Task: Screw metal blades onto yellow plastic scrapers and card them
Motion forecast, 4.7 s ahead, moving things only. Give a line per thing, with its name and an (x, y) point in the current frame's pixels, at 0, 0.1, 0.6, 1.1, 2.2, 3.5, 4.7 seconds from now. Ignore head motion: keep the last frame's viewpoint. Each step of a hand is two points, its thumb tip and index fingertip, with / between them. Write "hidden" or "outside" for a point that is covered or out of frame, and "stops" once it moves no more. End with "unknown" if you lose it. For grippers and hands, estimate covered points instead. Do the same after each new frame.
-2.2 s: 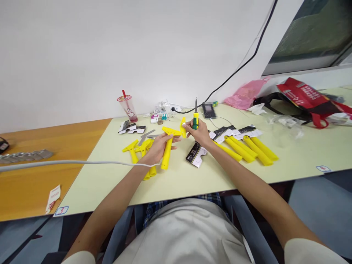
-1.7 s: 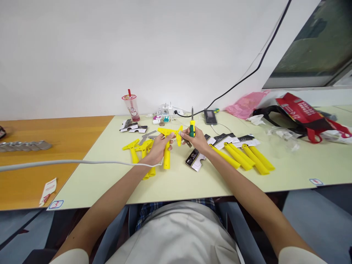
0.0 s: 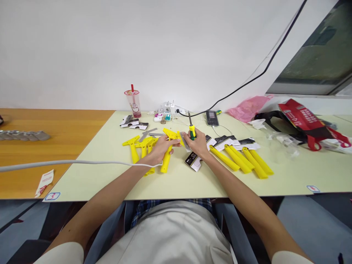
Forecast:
green and yellow screwdriver: (192, 128) (191, 129) (191, 129) (191, 129) (187, 137) (188, 130) (185, 130)
yellow plastic clamp plate: (180, 139) (180, 140) (179, 143) (182, 147) (176, 142) (178, 132) (178, 138)
metal scraper blade: (185, 140) (184, 140) (184, 143) (184, 143) hidden (183, 130) (179, 133)
right hand: (183, 132)/(190, 138) (182, 133)/(189, 138) (178, 134)/(188, 138) (179, 134)/(188, 138) (182, 139)/(179, 139) (181, 133)/(185, 136) (179, 136)/(183, 138)

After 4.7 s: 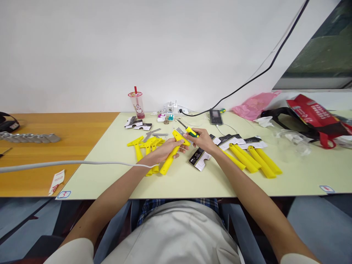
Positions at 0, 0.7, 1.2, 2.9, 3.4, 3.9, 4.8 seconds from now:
green and yellow screwdriver: (189, 130) (188, 131) (190, 129) hidden hidden (196, 111) (177, 138)
yellow plastic scraper body: (172, 155) (172, 156) (171, 156) (169, 137) (151, 136) (147, 139) (157, 147)
yellow plastic clamp plate: (181, 138) (183, 139) (183, 139) (163, 119) (142, 119) (141, 126) (155, 130)
metal scraper blade: (182, 133) (181, 133) (182, 134) (162, 114) (141, 115) (140, 123) (155, 127)
left hand: (188, 142)/(186, 143) (191, 142)/(190, 146) (189, 142)/(188, 145) (170, 119)/(172, 120) (149, 118)/(152, 117) (145, 125)/(147, 122) (160, 130)/(162, 131)

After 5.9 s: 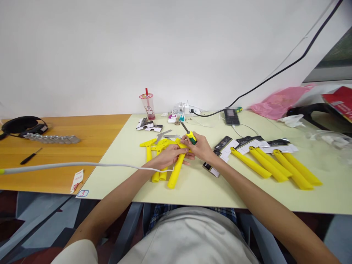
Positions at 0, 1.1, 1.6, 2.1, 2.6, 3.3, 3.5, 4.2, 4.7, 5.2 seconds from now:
green and yellow screwdriver: (190, 135) (191, 133) (192, 135) (188, 137) (198, 128) (193, 133) (194, 131) (196, 129) stops
yellow plastic scraper body: (178, 164) (177, 164) (170, 149) (171, 150) (173, 154) (176, 158) stops
yellow plastic clamp plate: (182, 144) (182, 145) (163, 133) (165, 134) (171, 135) (176, 139) (176, 139) stops
metal scraper blade: hidden hidden (163, 130) (164, 131) (170, 132) (177, 135) stops
left hand: (192, 150)/(193, 151) (191, 149)/(192, 152) (169, 133)/(172, 132) (170, 134)/(173, 133) (177, 137)/(179, 137) (184, 142)/(186, 143) stops
right hand: (181, 140)/(187, 143) (183, 137)/(190, 141) (185, 146)/(190, 143) (186, 147)/(189, 145) (188, 137)/(194, 137) (184, 141)/(192, 141) (184, 141)/(192, 141) (182, 141)/(188, 138) (183, 138)/(192, 139) (185, 136)/(195, 138)

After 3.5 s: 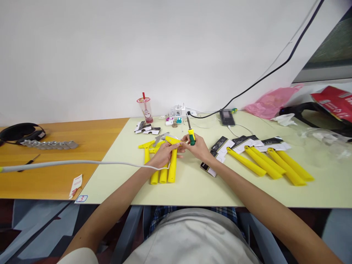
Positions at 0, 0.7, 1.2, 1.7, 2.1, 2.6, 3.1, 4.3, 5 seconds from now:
green and yellow screwdriver: (191, 133) (193, 130) (192, 131) (195, 130) (194, 130) (199, 130) (212, 126) (221, 124) (221, 126)
yellow plastic scraper body: (174, 159) (174, 159) (174, 159) (174, 159) (176, 158) (182, 154) (193, 146) (200, 143) (200, 144)
yellow plastic clamp plate: (174, 141) (175, 141) (175, 141) (176, 141) (176, 140) (180, 138) (192, 134) (202, 129) (201, 130)
metal scraper blade: (174, 137) (175, 137) (176, 137) (177, 137) (177, 136) (181, 134) (192, 131) (202, 126) (202, 127)
left hand: (182, 143)/(183, 145) (182, 144)/(184, 145) (183, 144)/(184, 145) (182, 144)/(184, 145) (184, 141)/(185, 143) (188, 138)/(189, 142) (194, 138)/(191, 135) (186, 149)/(186, 149) (187, 147)/(186, 151)
right hand: (181, 142)/(189, 142) (179, 143)/(185, 139) (180, 140)/(189, 140) (182, 138)/(192, 140) (183, 136)/(192, 139) (186, 137)/(196, 141) (198, 131)/(208, 137) (206, 127)/(215, 134) (206, 128)/(215, 135)

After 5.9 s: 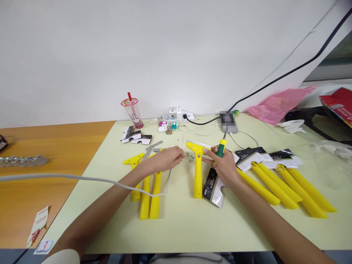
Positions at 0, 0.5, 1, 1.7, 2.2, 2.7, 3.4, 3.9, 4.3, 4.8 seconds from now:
green and yellow screwdriver: (223, 144) (221, 144) (220, 144) (225, 144) (222, 145) (223, 144) (225, 144) (224, 144) (225, 144) (224, 137)
yellow plastic scraper body: (198, 169) (198, 170) (199, 171) (200, 168) (200, 171) (200, 170) (200, 170) (200, 170) (201, 172) (191, 166)
yellow plastic clamp plate: (198, 149) (198, 149) (197, 150) (200, 147) (197, 149) (198, 149) (198, 148) (199, 148) (201, 149) (197, 141)
metal scraper blade: (199, 144) (198, 144) (197, 145) (201, 143) (198, 145) (198, 144) (199, 143) (199, 144) (202, 145) (199, 136)
left hand: (181, 158)/(182, 161) (183, 146)/(183, 147) (182, 144)/(183, 143) (186, 156)/(185, 158) (185, 163)/(186, 163) (183, 162)/(183, 160) (184, 162)/(183, 163) (184, 156)/(183, 157) (199, 163)/(199, 150) (197, 158)/(200, 142)
right hand: (203, 149)/(215, 153) (203, 151)/(214, 153) (202, 150)/(213, 153) (205, 148)/(216, 152) (203, 151)/(214, 153) (203, 150)/(215, 153) (204, 149)/(217, 153) (204, 150)/(217, 153) (205, 150)/(217, 153) (202, 142)/(214, 146)

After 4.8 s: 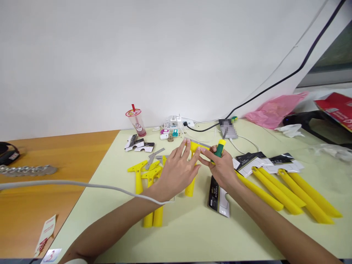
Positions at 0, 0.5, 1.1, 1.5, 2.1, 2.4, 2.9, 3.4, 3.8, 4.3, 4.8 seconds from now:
green and yellow screwdriver: (222, 143) (209, 108) (212, 103) (214, 103) (206, 109) (204, 111) (203, 113) (202, 146) (198, 156) (195, 156) (197, 151)
yellow plastic scraper body: (192, 172) (174, 139) (176, 140) (180, 152) (180, 155) (180, 155) (179, 158) (157, 171) stops
yellow plastic clamp plate: (197, 147) (181, 118) (185, 120) hidden hidden hidden hidden hidden hidden hidden hidden
metal scraper blade: (199, 143) (182, 113) (186, 114) (196, 124) (193, 128) (193, 128) (193, 131) (167, 146) (166, 146) (167, 147) (169, 149)
left hand: (198, 164)/(200, 148) (174, 139)/(188, 116) (179, 137)/(185, 117) (192, 143)/(188, 129) (196, 144)/(185, 136) (196, 143)/(184, 137) (194, 146)/(184, 140) (165, 157)/(159, 154) (164, 159)/(158, 155) (166, 160)/(160, 156) (168, 160)/(161, 157)
right hand: (201, 148)/(214, 153) (187, 117)/(201, 121) (191, 119)/(198, 120) (197, 122)/(204, 121) (196, 126)/(205, 126) (195, 126)/(205, 127) (191, 129)/(199, 129) (199, 147)/(211, 150) (197, 159)/(203, 158) (196, 158)/(199, 158) (197, 153)/(200, 153)

